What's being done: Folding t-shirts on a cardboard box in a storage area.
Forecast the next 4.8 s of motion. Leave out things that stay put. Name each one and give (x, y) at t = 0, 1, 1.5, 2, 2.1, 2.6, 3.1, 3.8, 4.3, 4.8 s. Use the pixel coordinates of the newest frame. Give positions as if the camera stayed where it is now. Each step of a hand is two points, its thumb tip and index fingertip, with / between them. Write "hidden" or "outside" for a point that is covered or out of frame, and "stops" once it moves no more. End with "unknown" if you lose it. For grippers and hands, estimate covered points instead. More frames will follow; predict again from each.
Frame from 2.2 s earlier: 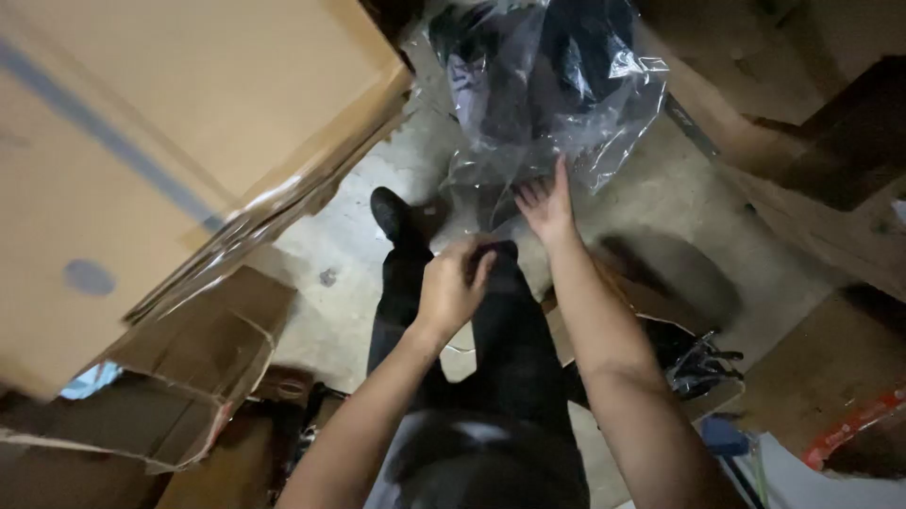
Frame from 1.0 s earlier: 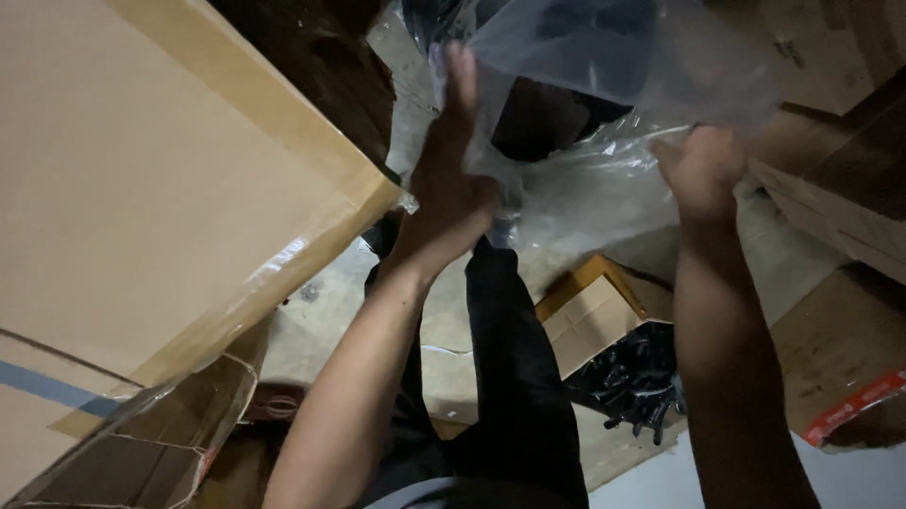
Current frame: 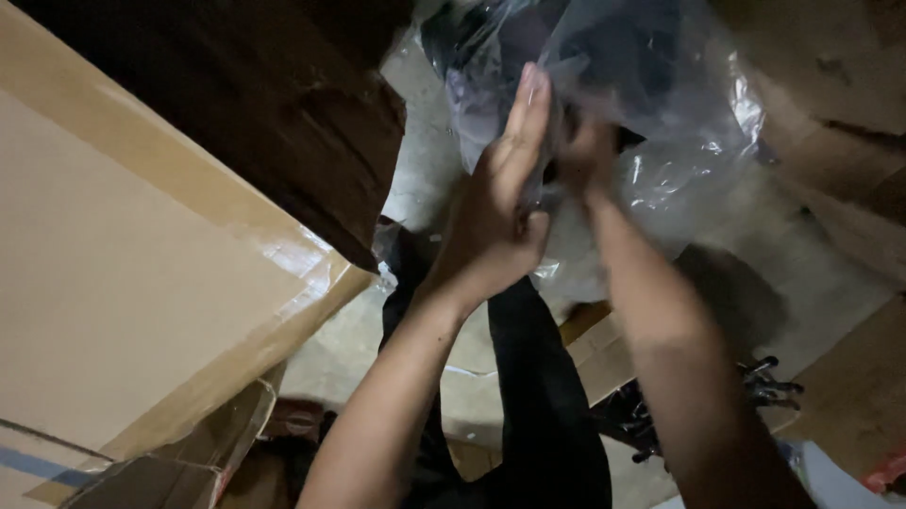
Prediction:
clear plastic bag of clothes: (595, 106) (619, 207) (500, 477) outside stops
left hand: (519, 207)/(540, 76) (563, 397)/(511, 266) outside unknown
right hand: (572, 88)/(638, 51) outside/(868, 345) outside outside outside unknown

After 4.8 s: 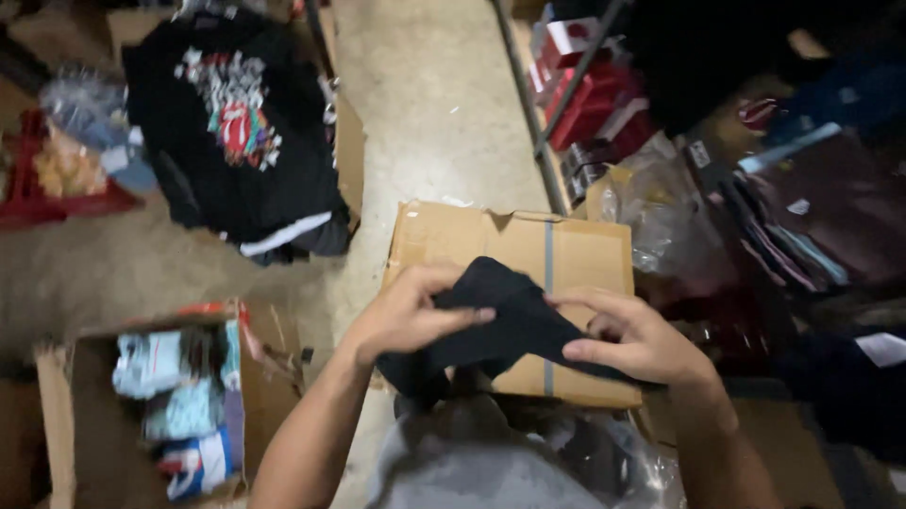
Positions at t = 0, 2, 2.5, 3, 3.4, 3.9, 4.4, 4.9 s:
black long-sleeve zip-neck shirt: (488, 322) (621, 171) (687, 124) outside (536, 263) (529, 260) (541, 235) (541, 221)
left hand: (485, 318)/(494, 299) (384, 89)/(390, 97) outside (395, 52)/(444, 1) (437, 350)/(437, 328) (388, 428)/(371, 431) (436, 224)/(409, 197) (423, 224)/(411, 224)

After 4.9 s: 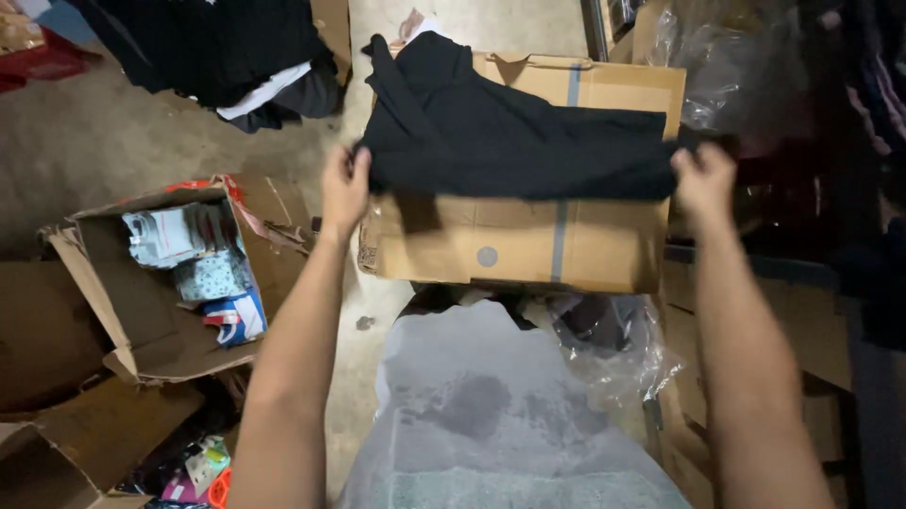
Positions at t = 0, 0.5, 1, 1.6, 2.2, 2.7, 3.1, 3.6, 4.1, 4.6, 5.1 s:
black long-sleeve zip-neck shirt: (510, 141) (526, 167) (537, 193) (507, 214) (505, 253) (507, 226) (511, 214) (497, 241) (486, 232) (489, 212) (494, 210)
left hand: (367, 156)/(358, 156) (410, 239)/(400, 229) (407, 252)/(395, 245) (405, 266)/(407, 253) (403, 267)/(407, 253) (391, 258)/(394, 242) (390, 276)/(385, 255) (375, 334)/(375, 313) (374, 303)/(360, 293) (357, 272)/(359, 251) (360, 199)/(356, 187)
right hand: (680, 155)/(685, 159) (665, 225)/(675, 224) (687, 232)/(695, 236) (479, 252)/(450, 236) (500, 183)/(508, 182) (632, 192)/(623, 183) (625, 263)/(625, 244) (631, 285)/(625, 273) (635, 271)/(643, 265) (583, 269)/(590, 258) (614, 232)/(620, 233)

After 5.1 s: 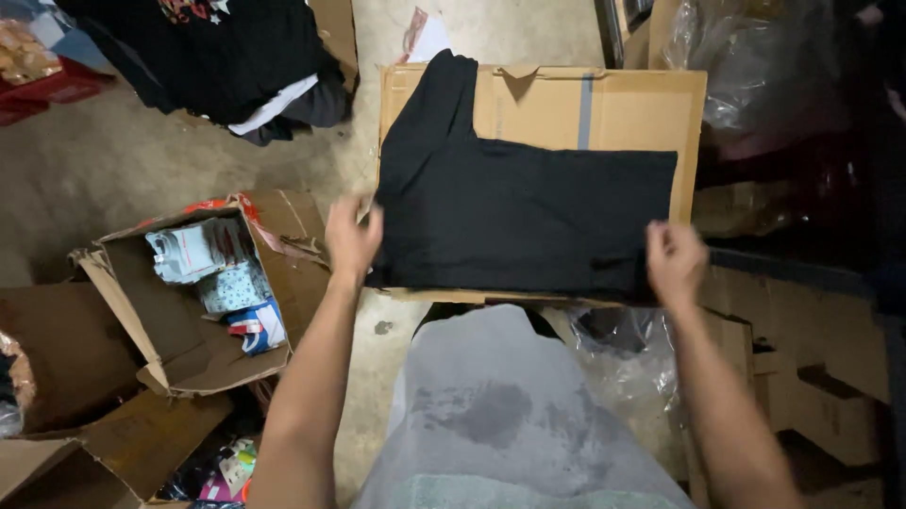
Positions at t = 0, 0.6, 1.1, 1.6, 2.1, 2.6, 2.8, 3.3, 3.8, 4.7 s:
black long-sleeve zip-neck shirt: (517, 215) (520, 211) (518, 204) (513, 255) (444, 285) (455, 298) (469, 284) (494, 295) (493, 308) (501, 300)
left hand: (377, 210)/(372, 198) (416, 106)/(397, 80) (403, 121)/(388, 116) (408, 240)/(391, 228) (401, 264)/(400, 253) (402, 271)/(402, 257) (416, 285)/(419, 261) (413, 299)/(425, 283) (381, 296)/(372, 288) (477, 309)/(478, 277)
right hand: (645, 232)/(652, 233) (646, 167)/(663, 158) (682, 187)/(695, 185) (642, 262)/(650, 254) (439, 222)/(408, 198) (549, 181)/(552, 179) (574, 290)/(581, 263) (620, 321)/(636, 294) (623, 274)/(639, 272) (625, 262)/(639, 249)

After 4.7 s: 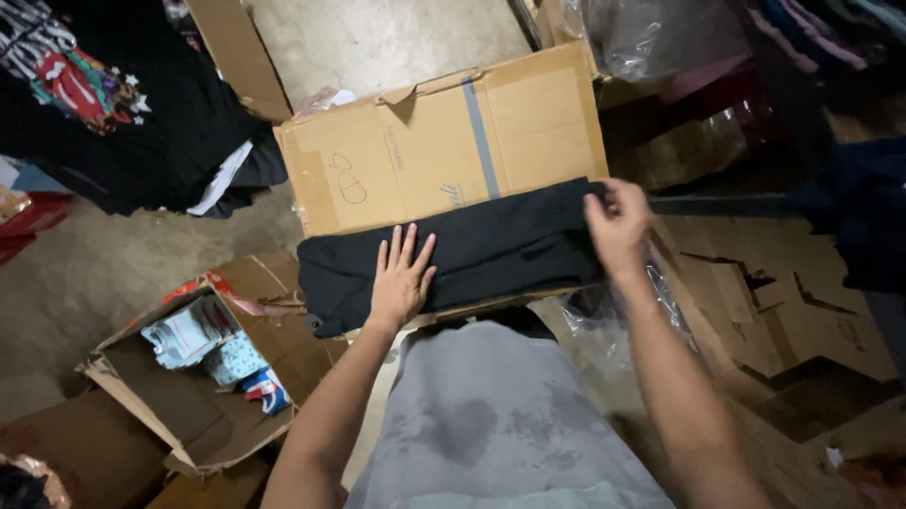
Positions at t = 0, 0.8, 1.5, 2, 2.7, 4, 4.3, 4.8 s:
black long-sleeve zip-neck shirt: (456, 257) (445, 234) (453, 210) (417, 211) (402, 193) (398, 207) (393, 212) (398, 223)
left hand: (433, 269)/(429, 236) (543, 249)/(537, 203) (545, 241)/(555, 214) (522, 234)/(523, 213) (433, 205)/(408, 168) (443, 269)/(437, 233) (406, 247)/(419, 249) (379, 256)/(366, 254)
right hand: (585, 201)/(598, 185) (574, 205)/(586, 206) (552, 223)/(566, 204) (563, 203)/(537, 198) (482, 199)/(513, 183) (414, 198)/(425, 192) (385, 218)/(396, 213) (388, 249)/(386, 208)

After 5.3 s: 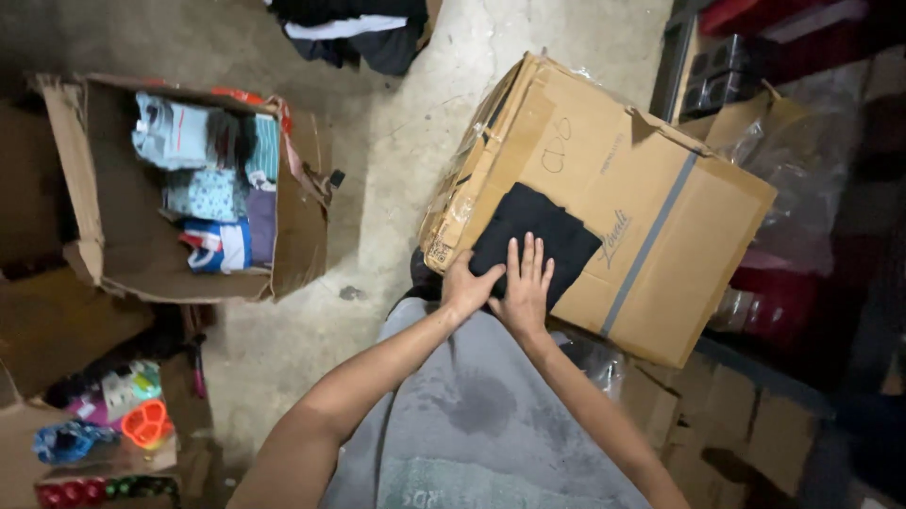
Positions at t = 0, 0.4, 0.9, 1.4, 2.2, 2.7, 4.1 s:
black long-sleeve zip-neck shirt: (535, 245) (549, 223) (558, 240) (544, 259) (751, 432) outside outside
left hand: (500, 267)/(468, 251) (520, 258)/(514, 249) (531, 232)/(510, 217) (521, 239)/(509, 244) (750, 398)/(744, 364) outside outside
right hand: (486, 295)/(515, 241) (549, 256)/(576, 228) (595, 237)/(600, 229) (582, 254)/(570, 244) (818, 488)/(810, 454) outside outside

